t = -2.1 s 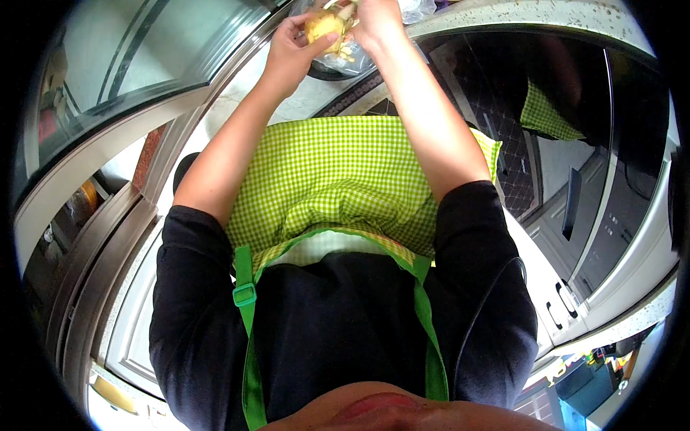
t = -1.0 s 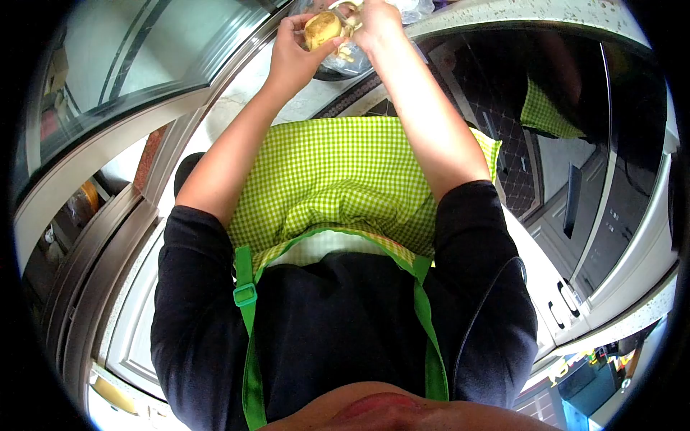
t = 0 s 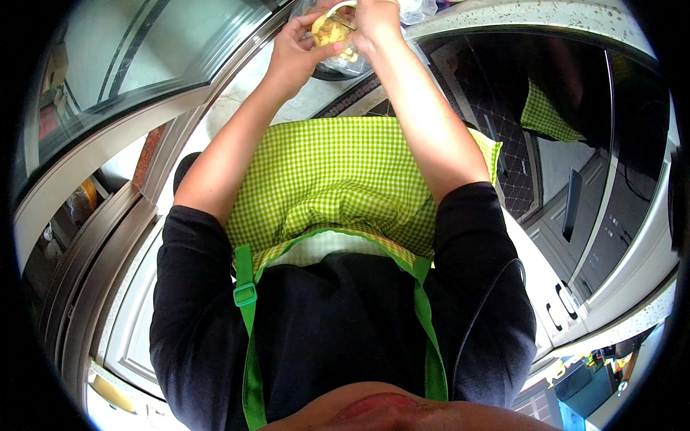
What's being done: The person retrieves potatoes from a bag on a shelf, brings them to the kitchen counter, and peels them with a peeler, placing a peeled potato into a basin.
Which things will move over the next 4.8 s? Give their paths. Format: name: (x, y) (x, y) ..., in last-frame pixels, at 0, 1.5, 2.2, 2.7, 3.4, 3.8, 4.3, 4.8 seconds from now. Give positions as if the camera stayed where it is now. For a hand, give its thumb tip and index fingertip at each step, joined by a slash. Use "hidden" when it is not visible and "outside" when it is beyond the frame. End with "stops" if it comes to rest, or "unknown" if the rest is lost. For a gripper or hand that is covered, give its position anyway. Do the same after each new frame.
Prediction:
yellow potato: (330, 32) (319, 33) (326, 40) (337, 35) (327, 38) (315, 35) (322, 37) (314, 36)
white vegetable peeler: (339, 8) (339, 6) (334, 13) (360, 14) (341, 8) (327, 11) (342, 9) (340, 9)
left hand: (342, 45)/(324, 18) (336, 44)/(312, 22) (341, 53)/(315, 33) (354, 51)/(330, 19) (342, 51)/(319, 24) (332, 43)/(307, 24) (342, 48)/(313, 28) (315, 28)/(317, 34)

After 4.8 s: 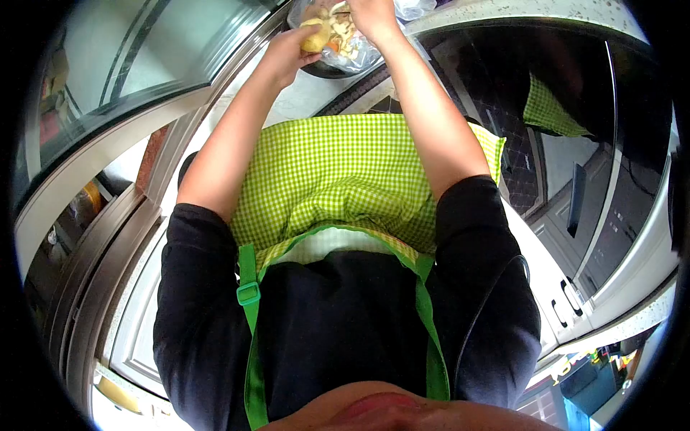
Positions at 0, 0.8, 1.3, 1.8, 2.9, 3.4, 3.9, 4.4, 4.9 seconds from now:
yellow potato: (315, 34) (326, 19) (331, 41) (592, 380) (481, 391) (475, 374) hidden hidden hidden
white vegetable peeler: (341, 6) outside (358, 18) (635, 351) (473, 396) (466, 383) (517, 374) (552, 354) (576, 381)
left hand: (316, 26)/(319, 32) (310, 11)/(322, 7) (290, 13)/(254, 6) (669, 222)/(622, 147) (512, 401)/(508, 393) (511, 393)/(504, 388) (528, 374)/(525, 363) unknown
right hand: outside (321, 8)/outside (326, 30)/(345, 16) unknown

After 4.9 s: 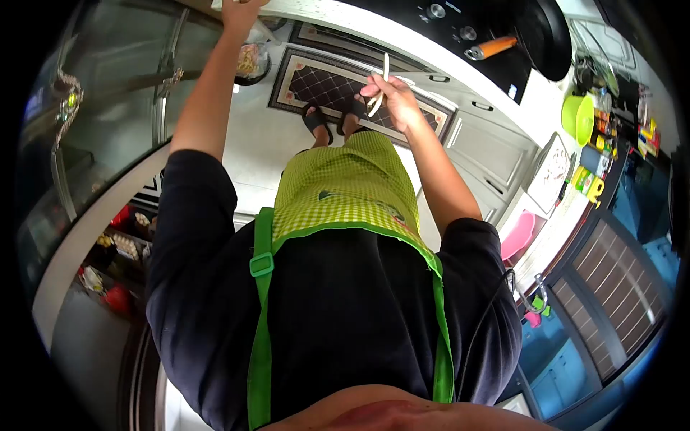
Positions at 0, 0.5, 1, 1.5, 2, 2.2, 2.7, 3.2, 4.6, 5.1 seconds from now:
yellow-brown potato: (249, 53) (232, 112) (235, 80) (239, 64) (238, 63) (237, 63) (237, 65) (237, 66) (240, 66) (243, 63)
white vegetable peeler: (383, 86) (285, 71) (257, 52) (237, 51) (243, 51) (242, 53) (236, 58) (235, 59) (241, 54) (245, 48)
left hand: outside (228, 112)/(230, 109) (233, 84)/(235, 79) (236, 65)/(240, 60) (243, 64)/(241, 61) (241, 63)/(237, 62) (242, 62)/(237, 64) (242, 63)/(236, 65) (248, 65)/(236, 62) (253, 66)/(239, 61)
right hand: (375, 76)/(368, 82) (274, 56)/(275, 70) (248, 41)/(253, 47) (231, 45)/(232, 45) (234, 46)/(236, 45) (234, 45)/(237, 45) (228, 54)/(231, 58) (228, 54)/(231, 59) (236, 50)/(236, 51) (240, 45)/(239, 48)

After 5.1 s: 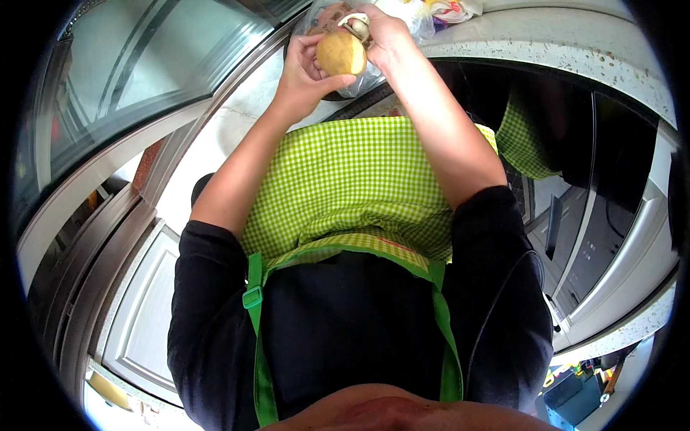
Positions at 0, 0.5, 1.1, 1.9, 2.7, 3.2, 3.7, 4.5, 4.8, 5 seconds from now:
yellow-brown potato: (341, 54) (332, 48) (339, 49) (334, 48) (327, 47) (333, 46) (327, 48) (320, 45) (324, 48) (327, 49)
white vegetable peeler: (356, 18) (344, 19) (356, 16) (353, 19) (336, 27) (350, 19) (332, 29) (342, 22) (335, 32) (340, 31)
left hand: (353, 77)/(329, 38) (333, 55)/(321, 34) (344, 66)/(329, 31) (343, 69)/(322, 29) (336, 54)/(329, 36) (346, 66)/(327, 27) (347, 61)/(329, 23) (332, 53)/(323, 35) (338, 58)/(326, 35) (342, 62)/(326, 35)
right hand: (352, 5)/(343, 9) outside/(338, 9) outside/(358, 3) (359, 1)/(355, 7) (324, 4)/(329, 21) outside/(354, 6) outside/(332, 15) outside/(342, 9) (332, 6)/(330, 19) (342, 9)/(337, 16)

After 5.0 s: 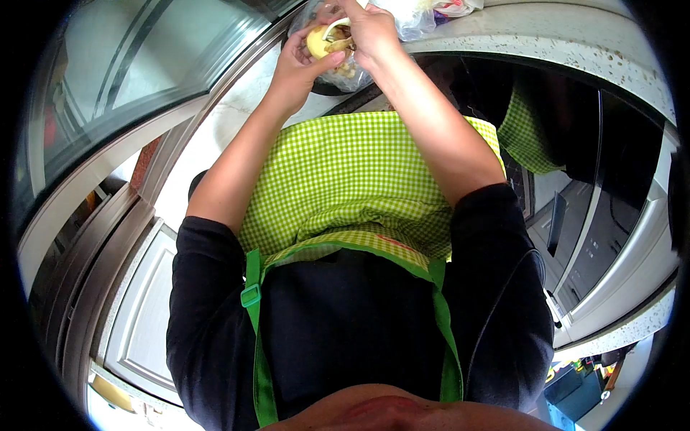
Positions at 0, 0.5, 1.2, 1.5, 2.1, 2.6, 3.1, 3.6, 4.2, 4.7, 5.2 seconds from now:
yellow-brown potato: (326, 42) (328, 44) (332, 52) (332, 50) (336, 49) (337, 51) (337, 55) (340, 52) (335, 54) (335, 49) (332, 48)
white vegetable peeler: (339, 24) (356, 9) (336, 20) (334, 20) (349, 16) (338, 17) (336, 22) (350, 17) (344, 23) (351, 16) (346, 13)
left hand: (342, 55)/(324, 28) (343, 59)/(327, 30) (325, 38)/(330, 31) (324, 39)/(331, 39) (344, 56)/(331, 30) (333, 42)/(338, 39) (329, 41)/(338, 44) (353, 63)/(338, 35) (349, 66)/(335, 37) (354, 68)/(330, 29) (349, 61)/(331, 32)
right hand: (341, 2)/(336, 9) outside outside/(331, 8) outside/(327, 9) outside/(347, 1) outside/(337, 2) outside/(331, 10) outside outside/(339, 11) outside/(357, 6) outside

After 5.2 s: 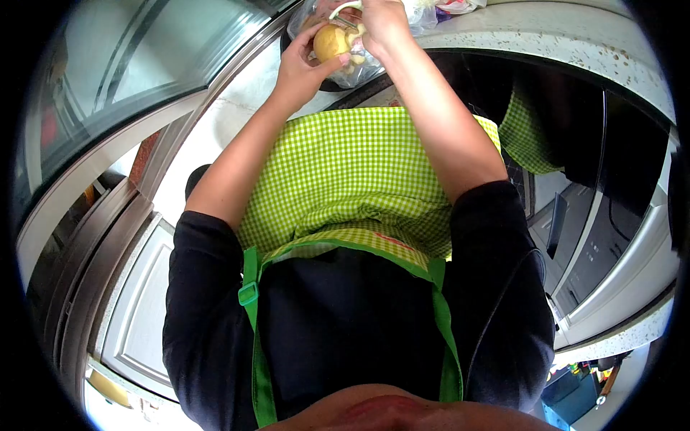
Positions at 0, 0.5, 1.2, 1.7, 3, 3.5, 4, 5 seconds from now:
white vegetable peeler: (346, 8) (343, 14) (338, 19) (349, 8) (335, 19) (333, 26) (348, 13) (332, 23)
right hand: outside outside/(336, 4) outside/(335, 5) outside outside/(332, 4) outside/(321, 17) outside outside/(322, 12)

